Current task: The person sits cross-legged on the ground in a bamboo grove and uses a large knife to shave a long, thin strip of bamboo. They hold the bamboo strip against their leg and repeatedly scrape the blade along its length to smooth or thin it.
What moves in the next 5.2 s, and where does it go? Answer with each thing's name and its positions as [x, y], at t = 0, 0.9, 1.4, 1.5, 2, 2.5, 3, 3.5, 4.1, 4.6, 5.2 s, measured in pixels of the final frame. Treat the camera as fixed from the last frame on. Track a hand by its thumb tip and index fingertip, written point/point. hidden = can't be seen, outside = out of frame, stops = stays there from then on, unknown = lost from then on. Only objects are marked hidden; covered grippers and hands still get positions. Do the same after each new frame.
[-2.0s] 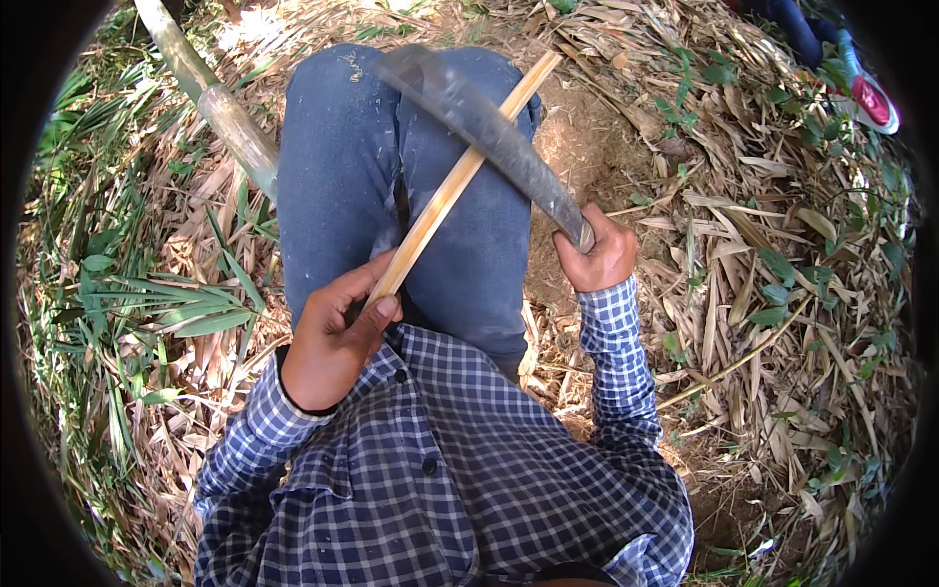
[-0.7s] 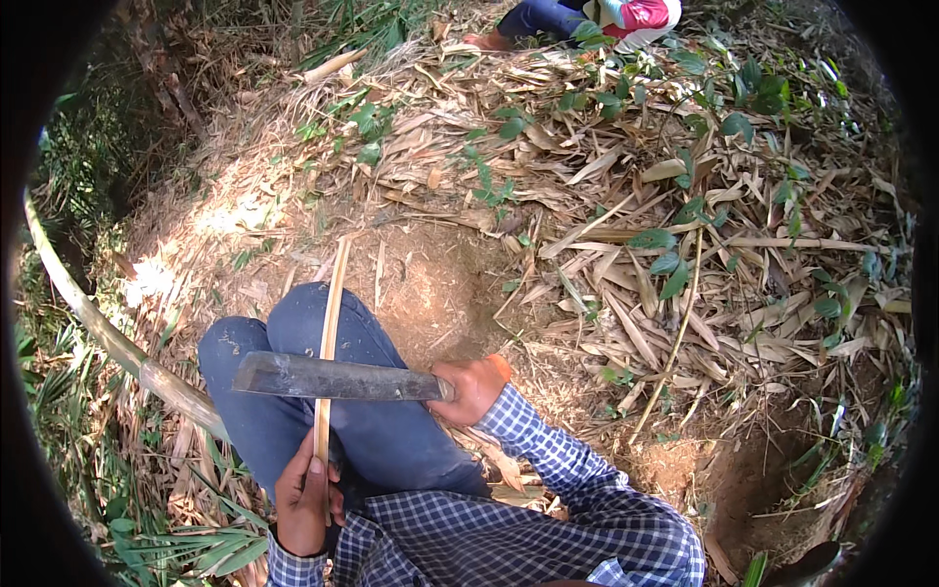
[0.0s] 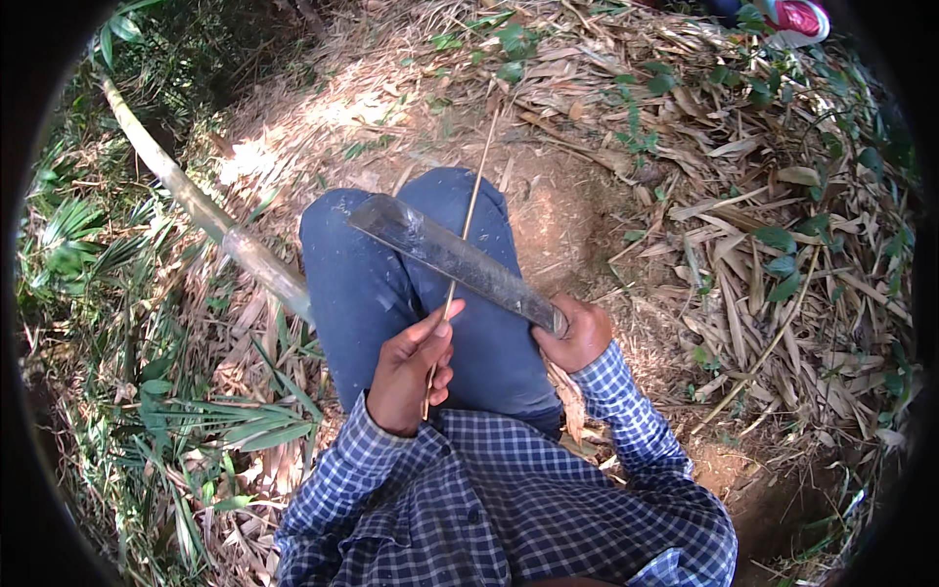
large knife with orange handle: [472, 267] [459, 261] [456, 279] [463, 248] [462, 236] [455, 311] [491, 220] [544, 168] [466, 308] [497, 198] [460, 298]
thin bamboo strip: [458, 264] [431, 278] [431, 289] [430, 285] [428, 287] [443, 277] [451, 280] stops
left hand: [445, 324]/[455, 305] [410, 362]/[423, 337] [405, 369]/[422, 344] [407, 370]/[422, 348] [404, 376]/[422, 352] [431, 371]/[426, 340] [435, 375]/[436, 343] stops
right hand: [538, 325]/[546, 306] [539, 298]/[550, 282] [534, 301]/[547, 289] [539, 292]/[551, 278] [538, 277]/[548, 263] [542, 328]/[549, 307] [559, 277]/[569, 265] [575, 255]/[580, 248] [551, 316]/[562, 302] [560, 271]/[569, 256] [547, 314]/[556, 299]

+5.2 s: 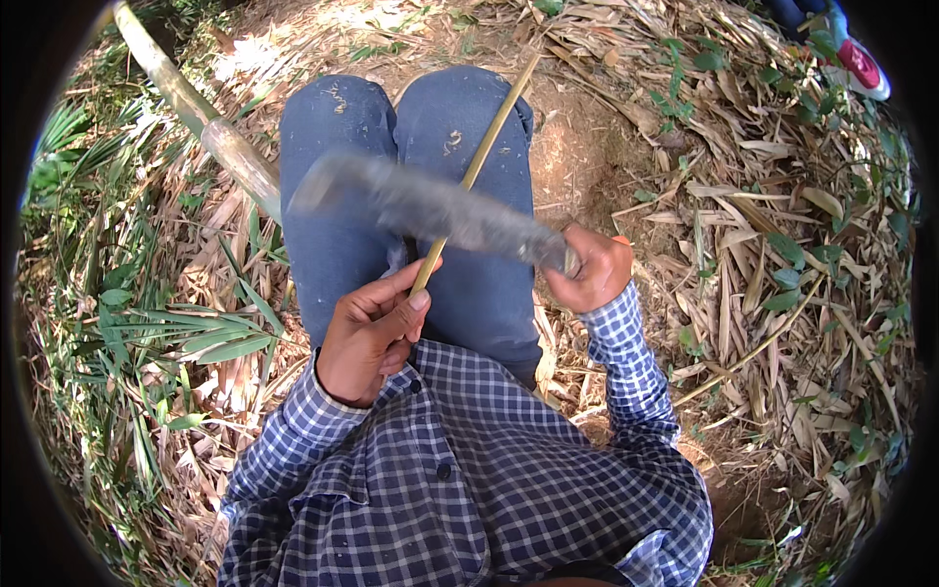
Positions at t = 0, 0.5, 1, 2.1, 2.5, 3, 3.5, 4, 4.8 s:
large knife with orange handle: [458, 217] [454, 225] [498, 127] [487, 144] [560, 93] [483, 159] [475, 162] [522, 95] [474, 170]
thin bamboo strip: [461, 195] [448, 204] [440, 205] [424, 207] [420, 214] [419, 209] [417, 212] [422, 217] [443, 209]
left hand: [422, 295]/[432, 259] [411, 301]/[423, 267] [406, 308]/[415, 272] [379, 314]/[405, 283] [376, 312]/[402, 284] [377, 306]/[404, 278] [376, 312]/[403, 284] [386, 313]/[406, 282] [413, 309]/[418, 273]
right hand: [550, 256]/[564, 242] [547, 258]/[559, 238] [559, 210]/[569, 195] [559, 207]/[568, 193] [585, 159]/[591, 149] [553, 222]/[564, 208] [554, 212]/[563, 200] [571, 184]/[579, 180] [565, 232]/[579, 221]

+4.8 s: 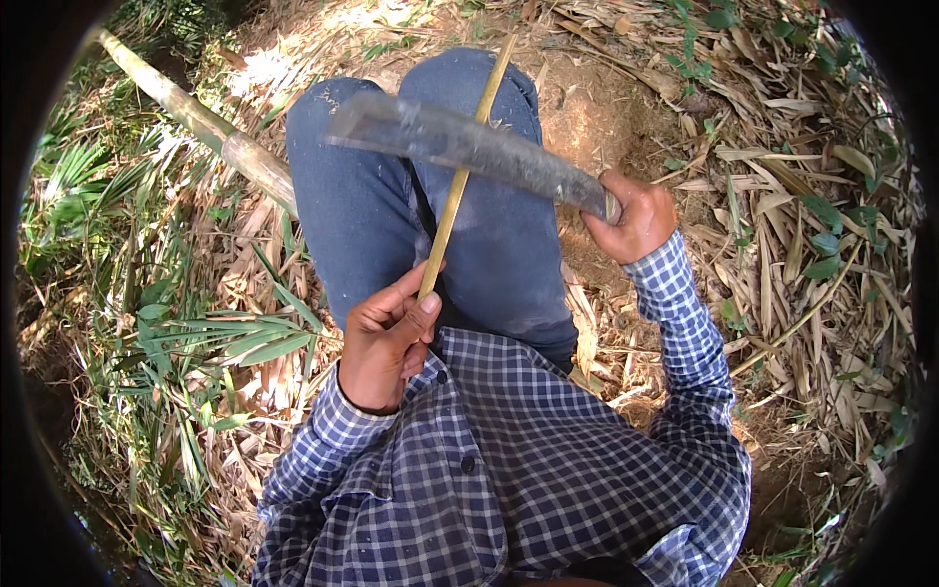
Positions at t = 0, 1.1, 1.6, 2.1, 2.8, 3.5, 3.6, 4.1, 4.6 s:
large knife with orange handle: [487, 151] [460, 241] [496, 133] [500, 120] [489, 150] [500, 116] [498, 117] [480, 233] [490, 138]
thin bamboo strip: [455, 194] [456, 192] [452, 196] [450, 200] [439, 203] [439, 202] [438, 201] [458, 194] [456, 198]
left hand: [432, 298]/[437, 261] [429, 299]/[438, 265] [425, 301]/[437, 267] [422, 304]/[434, 270] [408, 299]/[432, 268] [407, 306]/[429, 275] [408, 308]/[430, 277] [437, 301]/[442, 274] [436, 300]/[441, 270]
right hand: [588, 207]/[602, 193] [567, 245]/[577, 226] [588, 190]/[601, 177] [591, 179]/[596, 160] [583, 208]/[592, 192] [589, 173]/[592, 156] [592, 164]/[595, 147] [581, 233]/[596, 216] [591, 187]/[604, 174]

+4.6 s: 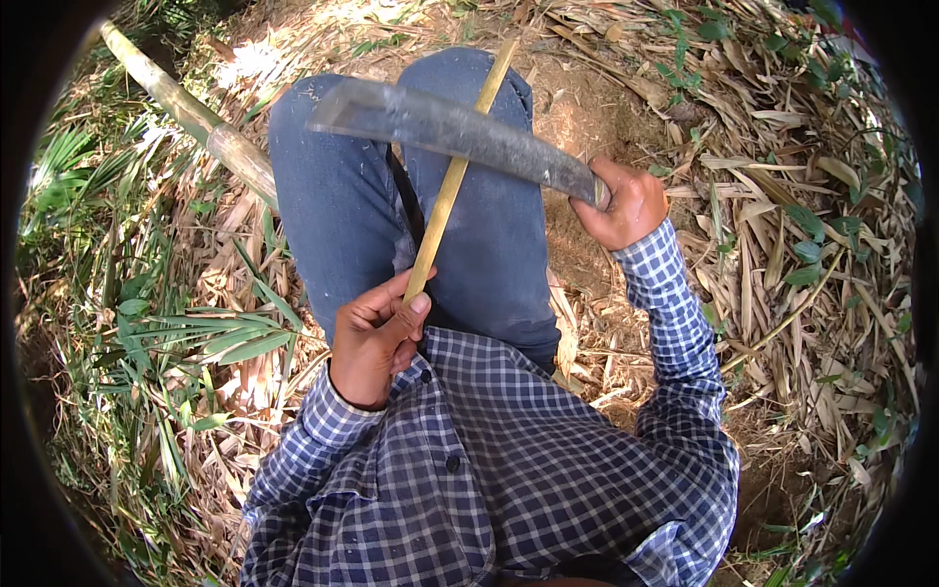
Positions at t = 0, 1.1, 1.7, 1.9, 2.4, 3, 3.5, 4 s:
large knife with orange handle: [481, 139] [455, 246] [469, 173] [484, 132] [472, 176] [480, 132] [502, 86] [487, 128]
left hand: [424, 300]/[429, 269] [423, 298]/[429, 267] [419, 295]/[427, 265] [417, 299]/[427, 269] [416, 311]/[426, 282] [410, 319]/[422, 290] [410, 318]/[420, 289] [420, 302]/[429, 271]
right hand: [579, 192]/[593, 180] [562, 245]/[574, 225] [573, 211]/[586, 198] [576, 196]/[590, 182] [578, 201]/[589, 184] [576, 182]/[586, 169] [586, 164]/[592, 154] [579, 200]/[585, 184]

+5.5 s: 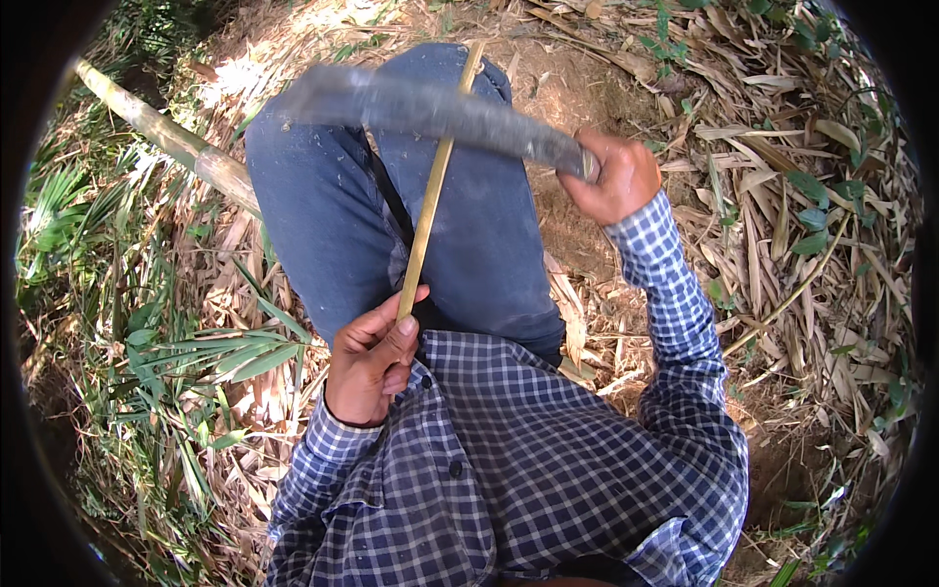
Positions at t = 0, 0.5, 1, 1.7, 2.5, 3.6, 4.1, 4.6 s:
large knife with orange handle: [467, 119] [500, 75] [454, 170] [463, 133] [454, 154] [460, 216] [463, 178] [489, 103]
thin bamboo strip: [428, 210] [429, 213] [428, 210] [429, 212] [423, 216] [451, 223] [439, 219] [434, 223]
left hand: [409, 316]/[421, 284] [407, 311]/[425, 281] [405, 316]/[430, 287] [402, 315]/[433, 288] [394, 317]/[429, 292] [420, 295]/[442, 318] [411, 303]/[433, 325] [401, 311]/[424, 337]
right hand: [565, 161]/[575, 146] [571, 163]/[580, 144] [564, 198]/[576, 182] [568, 192]/[575, 173] [562, 179]/[571, 164] [563, 246]/[576, 224] [563, 222]/[574, 207] [572, 180]/[581, 166]

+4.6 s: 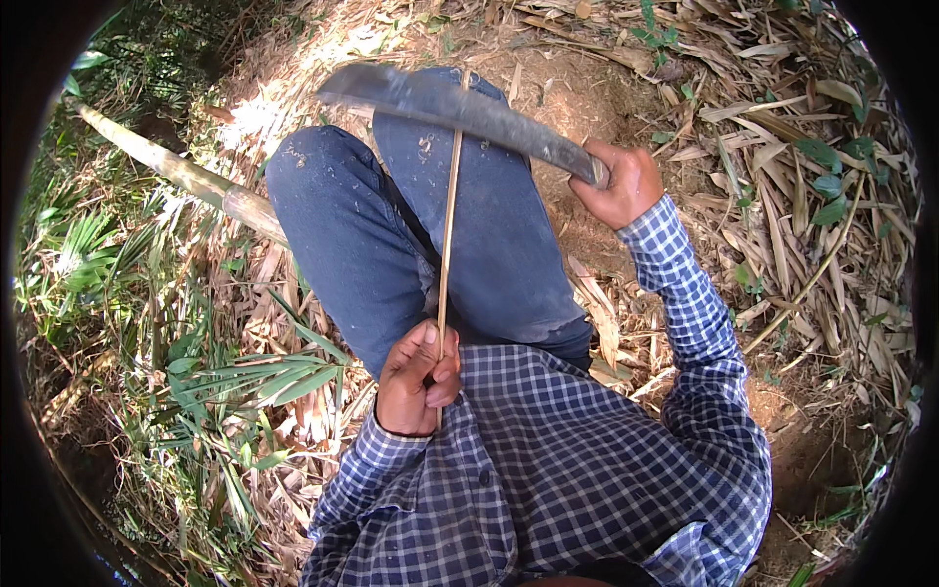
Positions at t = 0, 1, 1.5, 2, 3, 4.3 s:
large knife with orange handle: [487, 119] [482, 211] [494, 106] [514, 86] [492, 121] [499, 129]
right hand: [577, 182]/[584, 167] [587, 220]/[593, 200] [588, 168]/[597, 158] [592, 171]/[595, 154] [584, 188]/[589, 173] [595, 190]/[601, 174]

